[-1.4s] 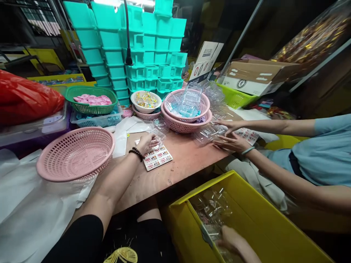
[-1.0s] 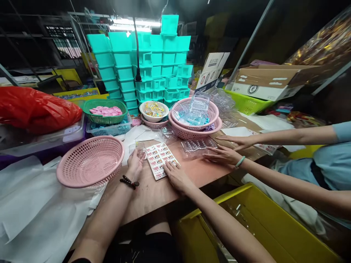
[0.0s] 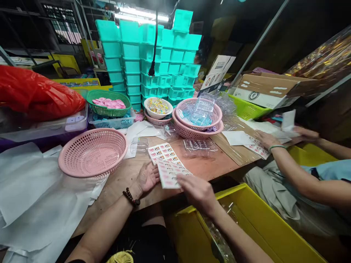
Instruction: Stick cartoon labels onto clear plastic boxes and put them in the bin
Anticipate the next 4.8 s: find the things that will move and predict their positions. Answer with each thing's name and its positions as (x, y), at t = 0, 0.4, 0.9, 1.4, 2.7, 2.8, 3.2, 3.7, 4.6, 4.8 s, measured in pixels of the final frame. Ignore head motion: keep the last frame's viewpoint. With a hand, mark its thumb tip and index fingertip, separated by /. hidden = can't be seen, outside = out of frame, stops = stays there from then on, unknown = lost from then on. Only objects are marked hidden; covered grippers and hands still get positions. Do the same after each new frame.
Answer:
cartoon label sheet: (173, 174) (155, 205) (123, 221) (122, 220) (121, 221) (119, 222) (110, 239) (113, 237) stops
clear plastic box: (142, 142) (142, 142) (142, 142) (142, 142) (142, 151) (143, 158) (138, 179) (135, 178) (131, 175) (130, 175)
clear plastic box: (141, 149) (141, 149) (141, 149) (141, 149) (143, 157) (145, 168) (143, 191) stops
cartoon label: hidden hidden hidden hidden (148, 140) (148, 149) (148, 163) (132, 175) (134, 174) (135, 175)
left hand: (158, 166)/(164, 166) (152, 188)/(152, 178) (137, 194)/(135, 193) (136, 193)/(136, 195) (129, 171)/(133, 180) (130, 173)/(130, 170) (136, 193)/(133, 172) (139, 197)/(134, 174) (137, 198)/(138, 176) (136, 194)/(137, 177)
right hand: (179, 189)/(172, 188) (171, 175)/(173, 169) (140, 190)/(143, 194) (136, 191)/(141, 193) (150, 149)/(152, 130) (152, 159)/(156, 140) (147, 182)/(149, 164) (139, 171)/(147, 174) (140, 173)/(147, 175) (143, 174)/(149, 174)

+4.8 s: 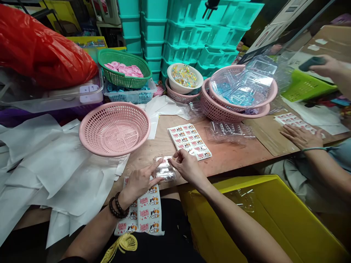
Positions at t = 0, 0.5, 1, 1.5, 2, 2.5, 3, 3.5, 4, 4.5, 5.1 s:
cartoon label sheet: (141, 210) (142, 210) (138, 217) (149, 227) (163, 207) (164, 219) (161, 215) (163, 186) (141, 214) (155, 220) (155, 220)
clear plastic box: (164, 163) (159, 151) stops
clear plastic box: (165, 173) (167, 172) (174, 170) (163, 159) (163, 159) (163, 159) (163, 159) (163, 159) (163, 159) (165, 164) (163, 165)
cartoon label: hidden hidden hidden hidden hidden hidden (163, 187) (172, 200) (184, 156) (194, 155) (165, 170)
left hand: (161, 177)/(161, 159) (162, 173)/(159, 154) (146, 168)/(139, 150) (152, 169)/(146, 147) (158, 186)/(159, 182) (163, 204)/(162, 199) (157, 189)/(160, 194) (154, 176)/(154, 175) (152, 162)/(157, 173) (157, 167)/(161, 157) (158, 173)/(157, 154)
right hand: (169, 158)/(175, 158) (178, 173)/(180, 170) (159, 168)/(158, 165) (153, 194)/(154, 170) (173, 187)/(174, 177) (167, 202)/(170, 198) (168, 191)/(162, 191) (179, 199)/(172, 195) (181, 158)/(200, 143) (197, 165)/(201, 163) (173, 167)/(178, 167)

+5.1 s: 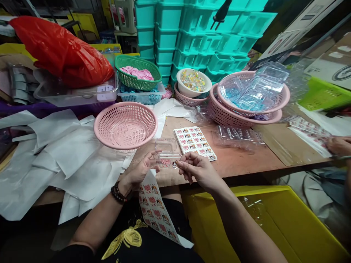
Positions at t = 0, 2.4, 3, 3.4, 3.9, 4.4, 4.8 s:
cartoon label sheet: (157, 210) (175, 197) (175, 190) (174, 181) (175, 186) (176, 192) (178, 192)
left hand: (163, 168)/(162, 150) (175, 149)/(174, 155) (177, 154)/(175, 159) (177, 177)/(174, 169) (180, 180)/(165, 180) (188, 185)/(171, 181) (187, 183)/(176, 181)

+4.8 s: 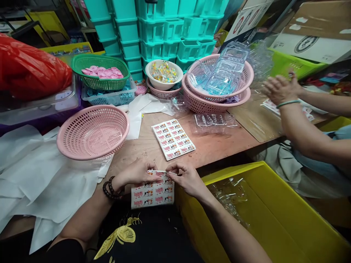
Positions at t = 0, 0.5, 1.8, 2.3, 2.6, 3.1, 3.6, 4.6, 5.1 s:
cartoon label sheet: (153, 190) (158, 195) (172, 137) (152, 160) (136, 177) (102, 215) (130, 200) (134, 186) (135, 193)
clear plastic box: hidden hidden (218, 122) (154, 152) (148, 160) (141, 164) (143, 167) (143, 168) (143, 163)
clear plastic box: hidden hidden (206, 118) (152, 140) (145, 147) (143, 150) stops
clear plastic box: hidden hidden (193, 116) (152, 126) (144, 133) stops
cartoon label: hidden (164, 173) (214, 128) (160, 155) (152, 163) (154, 162) (144, 168) (141, 169) (145, 167)
left hand: (162, 179)/(153, 178) (157, 182)/(153, 180) (185, 112)/(190, 124) unknown
right hand: (167, 173)/(166, 173) (172, 170)/(169, 172) (215, 129)/(250, 126) (161, 164)/(150, 165) (156, 170)/(143, 170) (159, 175)/(155, 169) (144, 168)/(153, 167) (138, 167)/(148, 167) (141, 166)/(148, 167)

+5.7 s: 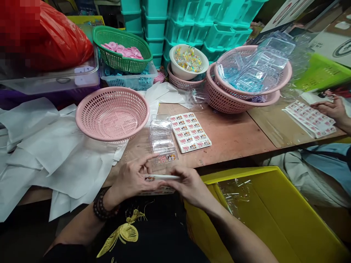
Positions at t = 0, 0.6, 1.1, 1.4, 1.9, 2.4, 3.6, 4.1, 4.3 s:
cartoon label sheet: (159, 183) (165, 185) (169, 184) (168, 186) (165, 191) (165, 168) (167, 168) (165, 169) (164, 165)
cartoon label: hidden hidden hidden (165, 170) (165, 181) (163, 137) stops
left hand: (160, 178)/(158, 156) (161, 176)/(163, 174) (163, 171)/(166, 168) (163, 168)/(162, 171) (161, 170)/(159, 177) (155, 160)/(154, 162) (159, 160)/(157, 164) (159, 157)/(158, 161) (154, 152)/(155, 157)
right hand: (163, 183)/(167, 180) (165, 178)/(166, 180) (168, 173)/(167, 173) (170, 171)/(169, 172) (182, 178)/(175, 177) (163, 132)/(170, 136) (161, 131)/(168, 138) (170, 138)/(177, 135) (168, 160)/(173, 158)

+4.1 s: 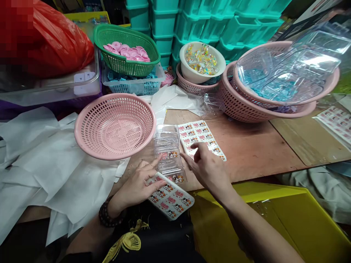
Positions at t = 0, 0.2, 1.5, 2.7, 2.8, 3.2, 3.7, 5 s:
cartoon label sheet: (171, 197) (170, 194) (172, 204) (183, 169) (183, 169) (184, 168) (181, 169) (185, 172)
cartoon label: hidden hidden (219, 185) (164, 121) (164, 121) (167, 122) (171, 120) (171, 120)
left hand: (164, 181)/(163, 185) (158, 177)/(159, 181) (166, 200)/(157, 197) (180, 159)/(170, 158) (180, 159)/(170, 158) (181, 154)/(171, 155) (177, 152)/(169, 153) (176, 158)/(170, 161)
right hand: (177, 158)/(185, 153) (175, 190)/(181, 185) (209, 174)/(205, 171) (168, 123)/(175, 126) (168, 124)/(175, 127) (167, 124)/(174, 127) (172, 124)/(181, 122) (173, 115)/(177, 110)

